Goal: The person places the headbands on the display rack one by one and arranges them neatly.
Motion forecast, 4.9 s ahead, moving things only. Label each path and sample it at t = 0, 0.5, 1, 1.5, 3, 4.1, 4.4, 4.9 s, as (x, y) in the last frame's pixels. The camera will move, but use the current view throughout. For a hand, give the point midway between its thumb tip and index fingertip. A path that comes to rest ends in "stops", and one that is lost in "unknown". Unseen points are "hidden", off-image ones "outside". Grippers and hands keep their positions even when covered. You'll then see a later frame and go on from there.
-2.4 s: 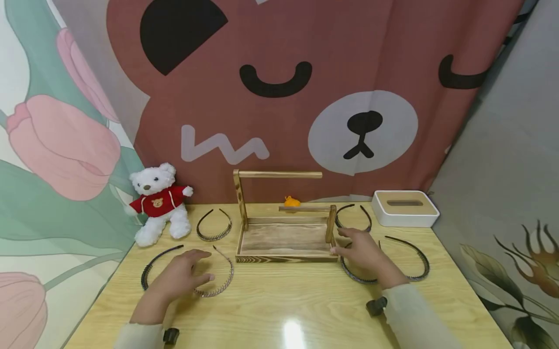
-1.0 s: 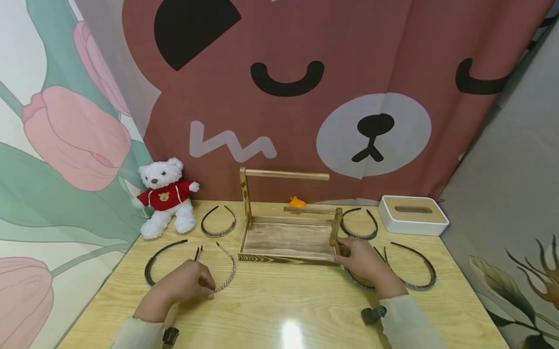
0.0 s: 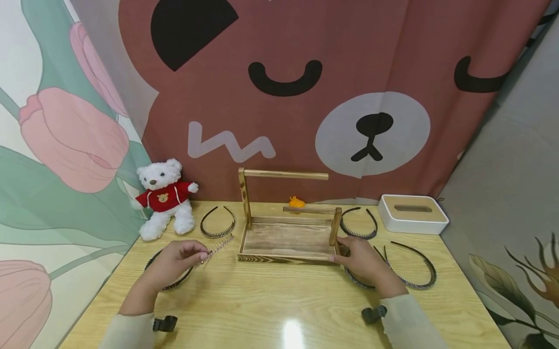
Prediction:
pink beaded headband: (216, 251) (211, 220) (229, 165) (262, 166) (266, 182) (262, 185) stops
left hand: (209, 256) (203, 222) (217, 167) (255, 168) (266, 181) (224, 246) (187, 268) (152, 281)

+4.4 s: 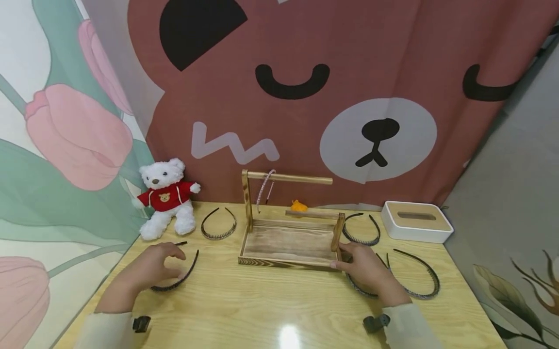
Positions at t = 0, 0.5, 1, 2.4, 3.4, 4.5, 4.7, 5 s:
dark navy toothed headband: (176, 270) (176, 270) (168, 269) (193, 243) (222, 160) (254, 178) (255, 182) (256, 187)
left hand: (186, 269) (151, 281) (157, 291) (186, 229) (209, 154) (252, 169) (254, 174) (258, 177)

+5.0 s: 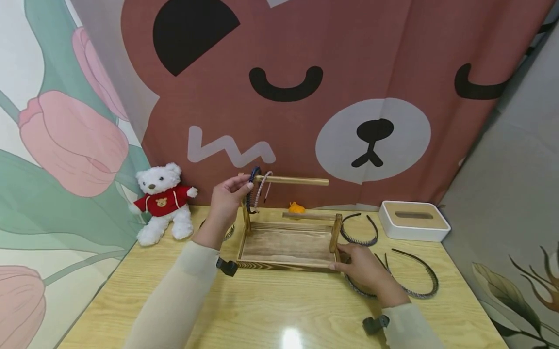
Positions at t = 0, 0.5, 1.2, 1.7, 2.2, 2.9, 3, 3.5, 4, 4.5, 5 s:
gold rhinestone headband: (228, 234) (228, 234) (228, 234) (228, 234) (215, 230) (215, 236) (216, 237) (207, 229) (203, 198) (219, 155) (236, 161)
left hand: (254, 180) (257, 182) (250, 186) (223, 227) (210, 240) (209, 249) (210, 250) (210, 227) (198, 192) (210, 153) (230, 158)

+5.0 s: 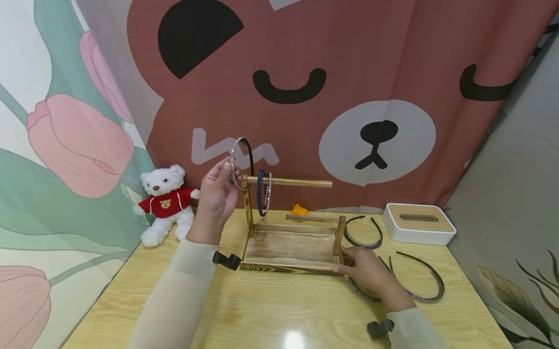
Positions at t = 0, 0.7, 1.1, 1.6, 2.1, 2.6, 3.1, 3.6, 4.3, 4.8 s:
gold rhinestone headband: (240, 163) (252, 188) stops
left hand: (233, 160) (251, 186) (252, 189) (253, 188) (252, 189) (249, 234) (250, 253) stops

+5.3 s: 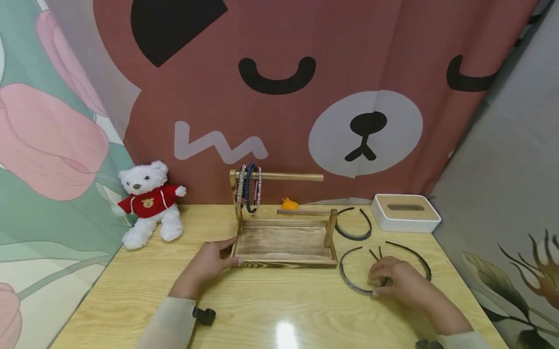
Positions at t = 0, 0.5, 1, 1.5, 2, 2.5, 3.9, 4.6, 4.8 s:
blue rhinestone headband: (357, 274) (358, 272) (364, 244) (377, 206) (360, 182) (318, 178) (265, 188) stops
right hand: (372, 289) (373, 291) (383, 252) (383, 205) (369, 179) (322, 176) (267, 185) (328, 240) (351, 261)

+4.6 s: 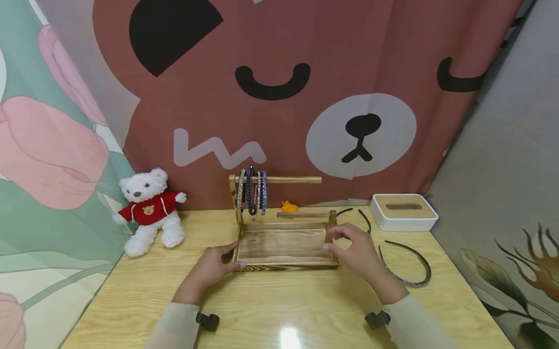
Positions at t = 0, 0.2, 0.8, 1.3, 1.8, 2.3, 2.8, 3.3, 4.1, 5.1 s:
blue-violet rhinestone headband: (408, 266) (408, 266) (408, 266) (405, 267) (405, 263) (402, 242) (378, 204) (367, 183) (301, 185) (270, 191)
right hand: (328, 240) (351, 261) (420, 282) (425, 286) (422, 280) (413, 242) (389, 199) (378, 177) (306, 178) (272, 185)

